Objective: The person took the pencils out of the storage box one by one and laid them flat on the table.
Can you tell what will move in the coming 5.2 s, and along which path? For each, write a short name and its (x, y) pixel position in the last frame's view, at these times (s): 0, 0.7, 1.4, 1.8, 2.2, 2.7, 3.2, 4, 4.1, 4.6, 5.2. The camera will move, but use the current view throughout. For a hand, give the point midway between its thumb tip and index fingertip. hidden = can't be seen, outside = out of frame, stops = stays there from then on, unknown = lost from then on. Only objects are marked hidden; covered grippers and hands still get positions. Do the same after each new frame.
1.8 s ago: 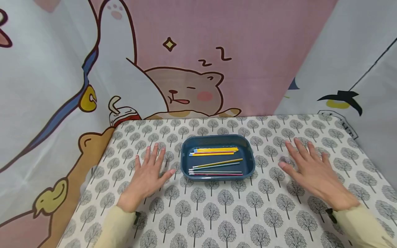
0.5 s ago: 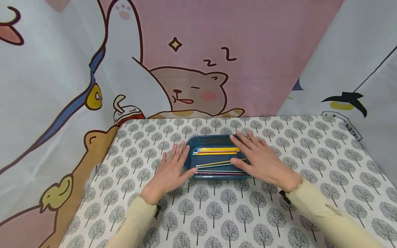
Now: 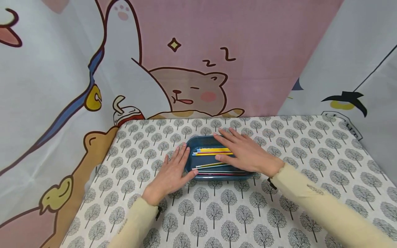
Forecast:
right hand: (219, 146) (206, 145) (204, 148) (205, 151) (206, 152) (208, 154) (210, 155) (210, 155) (210, 155) (210, 153) (210, 142)

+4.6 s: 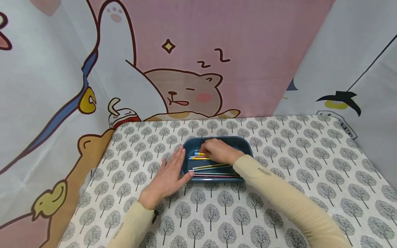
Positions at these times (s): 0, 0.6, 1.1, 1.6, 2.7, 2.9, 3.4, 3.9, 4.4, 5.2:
yellow pencil with blue eraser: (216, 154) (215, 145) (231, 137) (254, 135) (280, 143) (281, 147) (282, 149) stops
right hand: (206, 155) (206, 143) (222, 135) (245, 132) (272, 141) (273, 144) (272, 149) (272, 151) (272, 152) (273, 141)

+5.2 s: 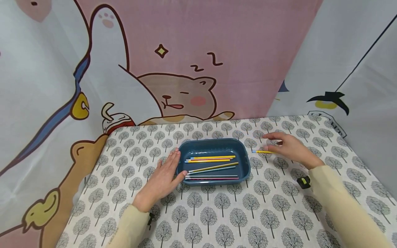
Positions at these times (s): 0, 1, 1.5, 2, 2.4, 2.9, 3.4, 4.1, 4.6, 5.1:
right hand: (267, 142) (226, 148) (204, 152) (196, 158) (196, 158) (196, 158) (200, 161) (203, 160) stops

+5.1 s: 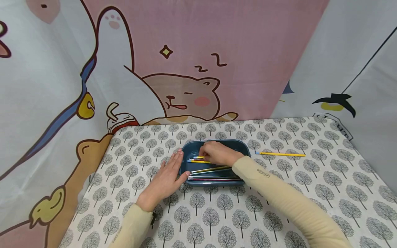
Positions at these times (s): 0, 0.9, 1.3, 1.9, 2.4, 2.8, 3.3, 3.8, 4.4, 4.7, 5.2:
yellow pencil with blue eraser: (215, 158) (216, 148) (225, 142) (248, 144) (269, 147) (280, 153) (281, 156) stops
right hand: (206, 159) (206, 146) (216, 141) (239, 142) (260, 145) (270, 152) (273, 155) (272, 157) (271, 158) stops

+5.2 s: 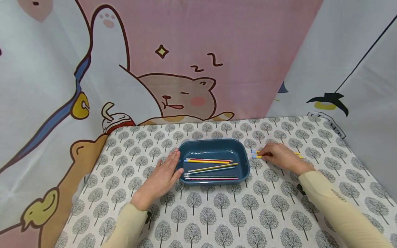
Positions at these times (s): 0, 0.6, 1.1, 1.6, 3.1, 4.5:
right hand: (265, 158) (265, 159) (266, 158) (266, 157) (244, 142) (205, 151)

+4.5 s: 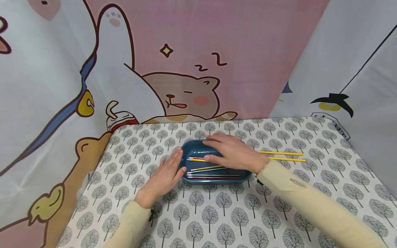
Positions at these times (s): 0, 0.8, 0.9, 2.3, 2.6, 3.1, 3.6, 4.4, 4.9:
right hand: (208, 150) (197, 154) (197, 154) (202, 159) (203, 161) (205, 161) (206, 161) (205, 158) (204, 154)

